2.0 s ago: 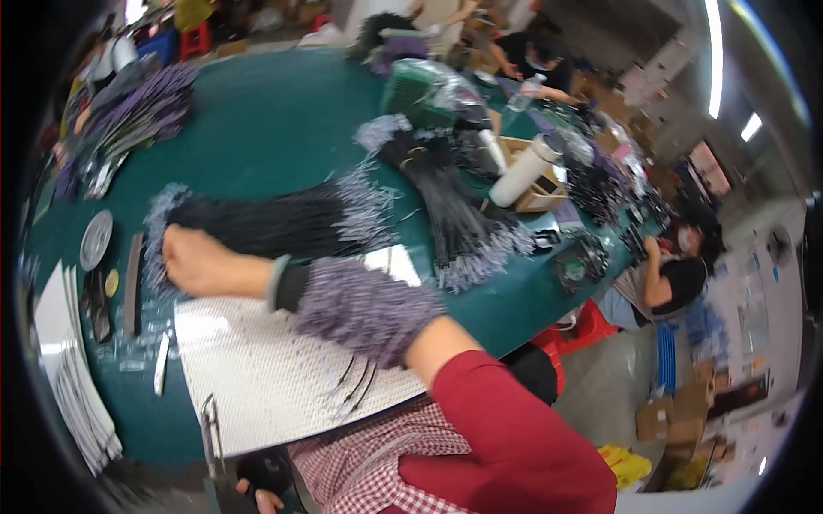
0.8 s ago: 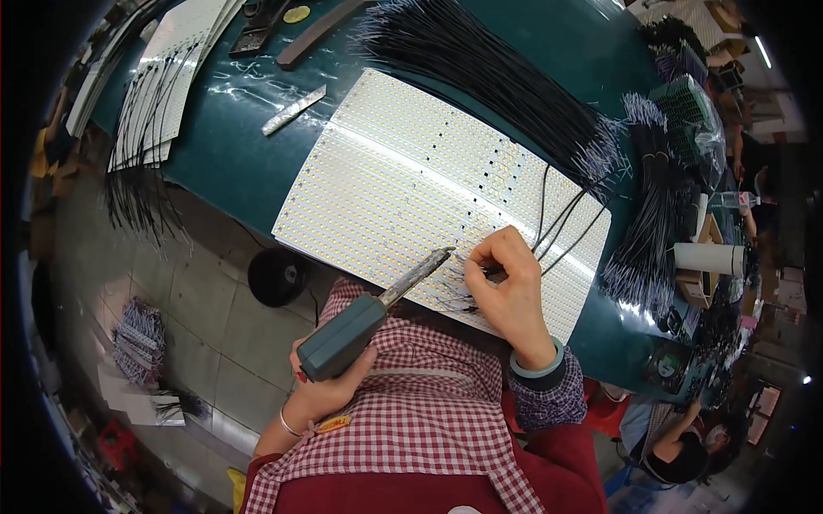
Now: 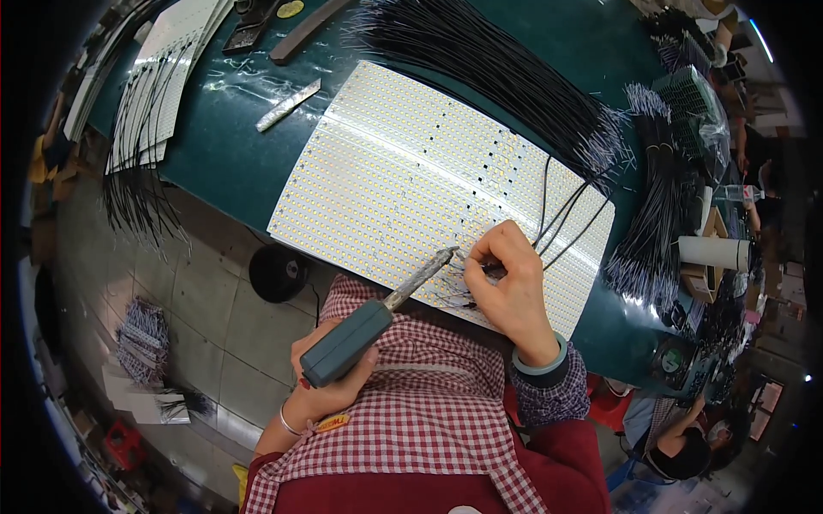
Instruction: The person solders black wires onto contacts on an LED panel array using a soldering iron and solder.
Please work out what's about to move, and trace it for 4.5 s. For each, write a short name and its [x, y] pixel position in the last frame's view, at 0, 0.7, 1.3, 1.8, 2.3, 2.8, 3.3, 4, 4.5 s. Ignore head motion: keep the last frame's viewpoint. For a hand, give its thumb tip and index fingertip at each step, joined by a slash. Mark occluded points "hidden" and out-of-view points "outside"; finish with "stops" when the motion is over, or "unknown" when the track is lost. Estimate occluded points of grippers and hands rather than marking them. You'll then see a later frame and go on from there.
teal soldering gun: [368, 321] [361, 317] [358, 316] [365, 317] [372, 320] [334, 299] [317, 276] [283, 283] [346, 296]
black wire: hidden hidden hidden hidden hidden hidden hidden [501, 88] [550, 220]
left hand: [373, 353]/[366, 338] [369, 353]/[359, 334] [365, 354]/[357, 333] [370, 353]/[363, 335] [373, 349]/[368, 334] [352, 343]/[343, 317] [332, 314]/[322, 292] [311, 317]/[293, 288] [361, 334]/[355, 315]
right hand: [475, 262]/[482, 262] [474, 261]/[481, 258] [477, 257]/[482, 255] [472, 259]/[478, 258] [469, 260]/[475, 259] [470, 257]/[477, 257] [429, 76]/[432, 76] [416, 41]/[423, 41] [491, 239]/[499, 238]

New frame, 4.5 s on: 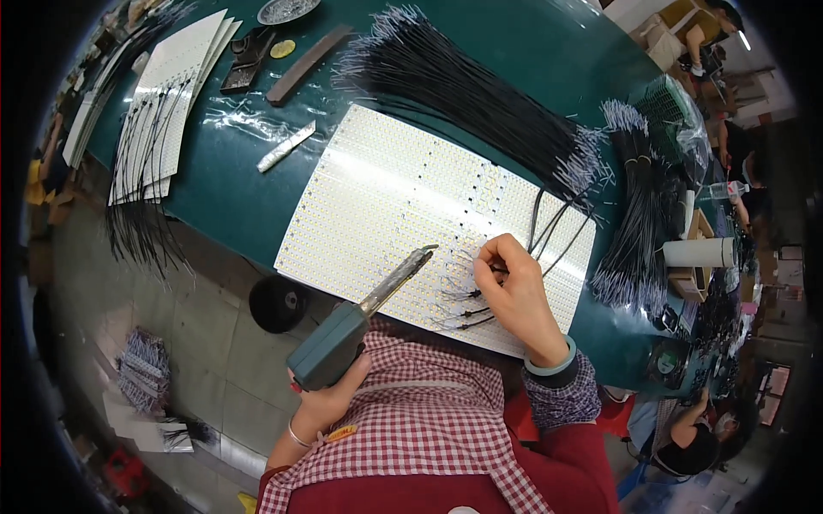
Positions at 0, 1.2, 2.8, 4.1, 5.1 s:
teal soldering gun: [348, 325] [374, 332] [370, 334] [367, 341] [308, 291]
left hand: [364, 359]/[358, 342] [381, 365]/[373, 348] [379, 367]/[370, 352] [374, 374]/[369, 358] [332, 325]/[315, 300]

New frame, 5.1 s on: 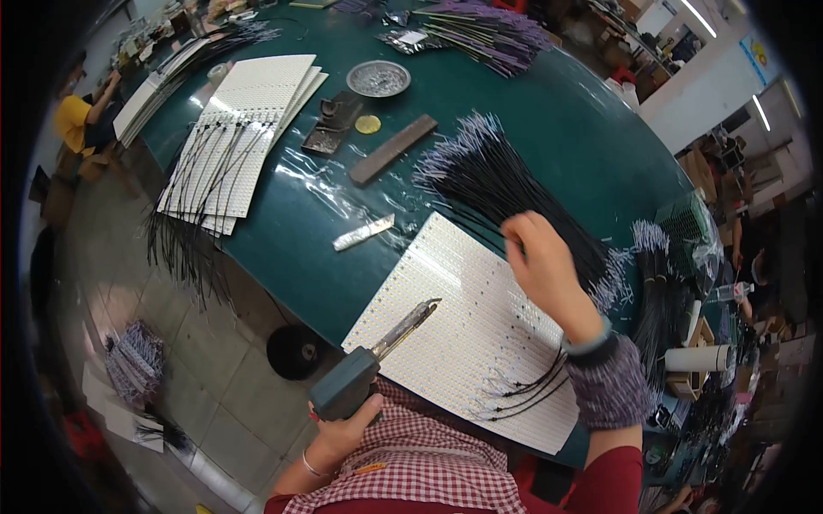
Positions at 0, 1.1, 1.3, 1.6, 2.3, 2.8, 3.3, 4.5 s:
teal soldering gun: [361, 365] [387, 388] [400, 400] [409, 400] [418, 401] [422, 408] [414, 389] [418, 380]
left hand: [379, 399]/[366, 374] [399, 424]/[392, 402] [408, 434]/[403, 411] [416, 431]/[411, 417] [420, 429]/[415, 418] [421, 434]/[418, 419] [420, 422]/[409, 402] [423, 416]/[416, 395]
right hand: [512, 246]/[510, 235] [520, 359]/[525, 356] [510, 360]/[515, 359] [505, 362]/[513, 363] [510, 365]/[516, 366] [509, 368]/[516, 370] [509, 365]/[516, 368] [514, 356]/[518, 360]

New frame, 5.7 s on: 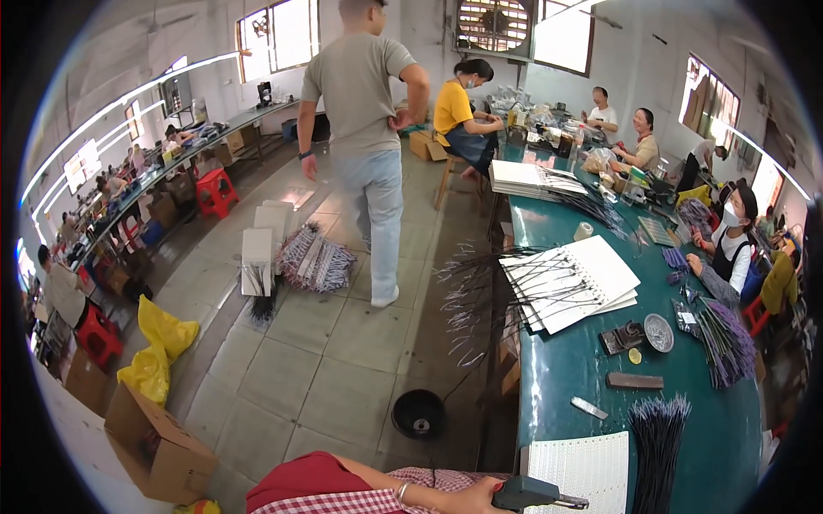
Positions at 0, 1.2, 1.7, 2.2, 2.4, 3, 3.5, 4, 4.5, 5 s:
teal soldering gun: [535, 492] [531, 485] [512, 487] [510, 506] [511, 508] [504, 505] [509, 498] [517, 484] [508, 457] [528, 463]
left hand: outside/[526, 495] [518, 509]/[523, 504] [491, 512]/[506, 494] outside/[499, 511] outside outside/[491, 512] outside/[497, 508] [500, 504]/[508, 492] [494, 481]/[498, 469] [510, 485]/[511, 476]
right hand: outside outside outside outside outside outside outside outside [620, 468]/[624, 464] [627, 458]/[634, 452]

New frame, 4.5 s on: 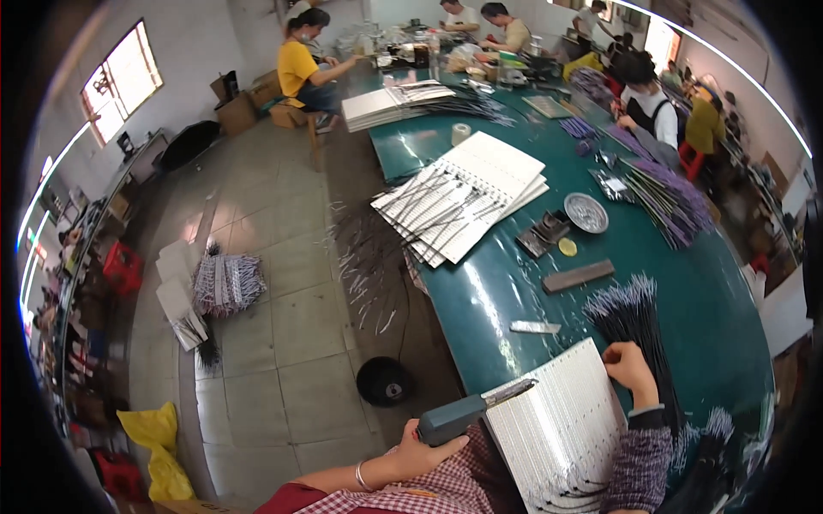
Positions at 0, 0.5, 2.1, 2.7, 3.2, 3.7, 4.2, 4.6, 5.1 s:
teal soldering gun: [468, 410] [493, 408] [515, 424] [523, 440] [508, 439] [508, 450] [505, 452] [506, 453] [501, 458]
left hand: [466, 441]/[465, 426] [485, 439]/[483, 427] [504, 455]/[505, 438] [512, 468]/[514, 446] [499, 468]/[504, 450] [493, 478]/[502, 457] [488, 479]/[499, 459] [494, 477]/[497, 464] [488, 479]/[494, 466]
right hand: [603, 365]/[605, 359] [607, 353]/[612, 344] [684, 481]/[685, 470] [602, 459]/[602, 457] [593, 456]/[598, 456] [588, 459]/[593, 461] [586, 460]/[591, 462] [585, 463]/[588, 465] [583, 463]/[586, 467]

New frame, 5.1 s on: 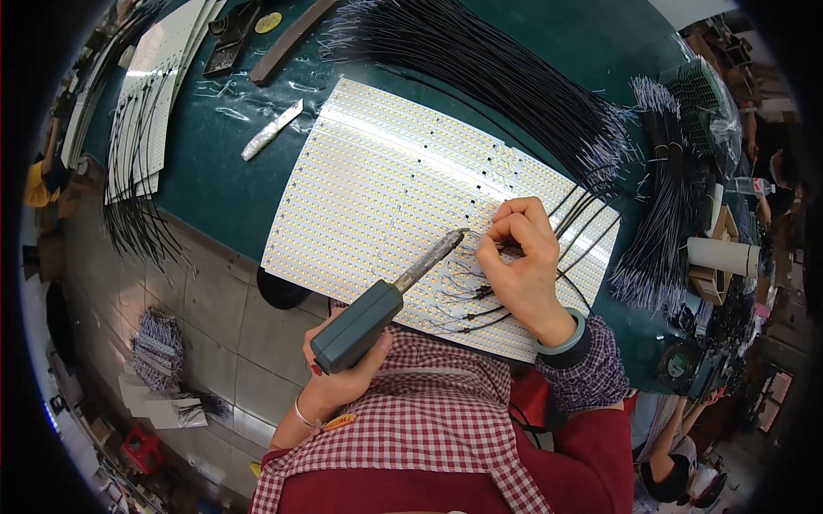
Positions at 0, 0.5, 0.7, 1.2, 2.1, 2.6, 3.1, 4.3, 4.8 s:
teal soldering gun: [378, 303] [383, 308] [373, 307] [375, 305] [389, 275] [400, 293] [382, 298] [357, 292] [347, 256]
black wire: [558, 270] [558, 270] [557, 269] [560, 275] [556, 243] [564, 272] [551, 270] [552, 272] [537, 256]
left hand: [386, 337]/[379, 319] [386, 341]/[380, 321] [384, 341]/[376, 320] [386, 339]/[377, 321] [402, 316]/[387, 288] [405, 332]/[390, 307] [393, 337]/[380, 321] [375, 331]/[364, 312] [369, 304]/[353, 291]
right hand: [489, 239]/[496, 242] [489, 239]/[497, 244] [489, 237]/[496, 243] [490, 239]/[497, 241] [490, 225]/[492, 219] [507, 233]/[512, 231] [479, 233]/[489, 231] [484, 235]/[491, 233] [503, 142]/[502, 129]

